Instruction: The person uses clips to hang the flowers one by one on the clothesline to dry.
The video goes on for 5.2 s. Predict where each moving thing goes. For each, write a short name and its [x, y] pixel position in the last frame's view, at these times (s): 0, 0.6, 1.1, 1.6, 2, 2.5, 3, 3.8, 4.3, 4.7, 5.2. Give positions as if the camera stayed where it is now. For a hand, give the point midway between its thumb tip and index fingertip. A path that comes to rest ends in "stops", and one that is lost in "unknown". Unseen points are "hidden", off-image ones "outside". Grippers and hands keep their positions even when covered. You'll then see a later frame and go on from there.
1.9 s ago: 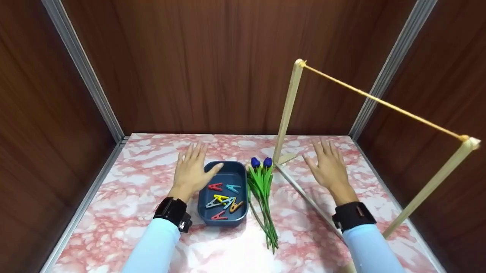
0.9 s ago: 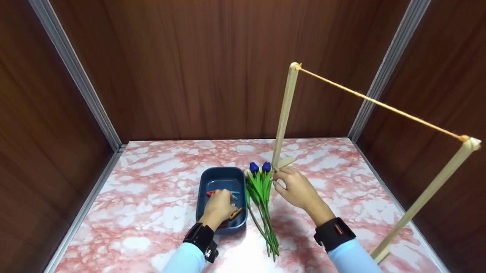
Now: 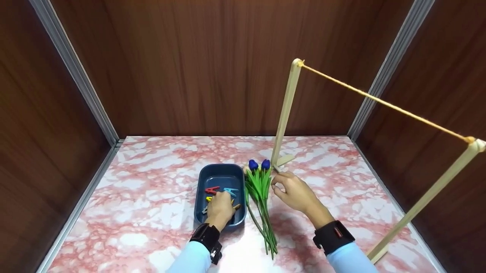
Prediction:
orange clothespin: [236, 207] [232, 193] [237, 181] [253, 172] [265, 167] [270, 165] [271, 167] [276, 168] [275, 170] [280, 171] [282, 170]
left hand: [236, 204] [235, 193] [242, 181] [256, 172] [268, 170] [273, 167] [270, 169] [267, 179] [267, 199] stops
right hand: [277, 184] [275, 184] [274, 182] [269, 168] [268, 162] [270, 160] [273, 159] [278, 156] [278, 161] [282, 161] [284, 161]

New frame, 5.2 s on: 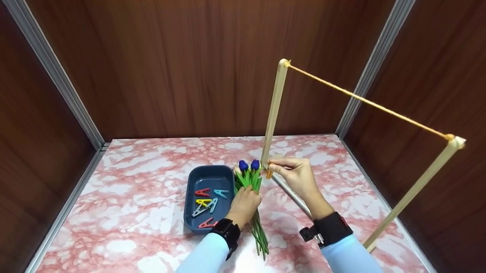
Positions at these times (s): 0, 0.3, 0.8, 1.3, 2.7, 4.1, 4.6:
orange clothespin: [270, 171] [271, 171] [276, 166] [279, 156] [314, 53] [296, 60] [294, 64]
blue artificial tulip: [250, 196] [250, 196] [249, 192] [250, 179] [285, 97] stops
left hand: [257, 199] [259, 197] [256, 194] [262, 168] [291, 92] stops
right hand: [273, 161] [274, 162] [280, 156] [285, 148] [326, 37] [307, 46] [303, 51]

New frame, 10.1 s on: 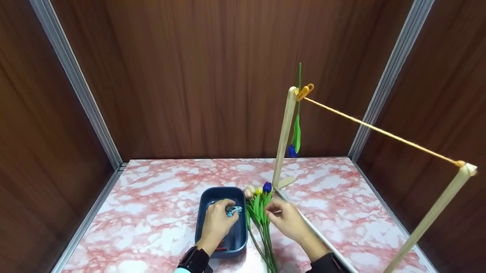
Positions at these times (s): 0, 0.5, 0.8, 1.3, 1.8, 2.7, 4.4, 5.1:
pale blue clothespin: [234, 211] [236, 206] [245, 205] [249, 203] [256, 201] [258, 199] [275, 203] [286, 211]
left hand: [239, 205] [241, 201] [248, 200] [255, 197] [256, 202] [265, 203] [266, 225] unknown
right hand: [268, 209] [261, 207] [255, 202] [254, 203] [259, 199] [260, 193] [278, 192] [290, 200]

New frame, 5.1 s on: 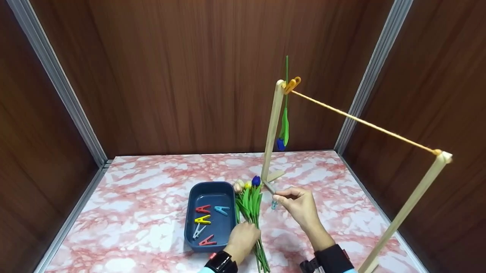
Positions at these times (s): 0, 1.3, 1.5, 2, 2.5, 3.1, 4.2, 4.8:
pale blue clothespin: [274, 203] [279, 199] [282, 197] [282, 197] [283, 197] [286, 190] [297, 124] [317, 91]
blue artificial tulip: [254, 217] [257, 211] [248, 203] [244, 186] [251, 172] [260, 166] [285, 133] [300, 107]
right hand: [278, 192] [285, 188] [288, 186] [289, 186] [290, 186] [291, 180] [306, 111] [330, 77]

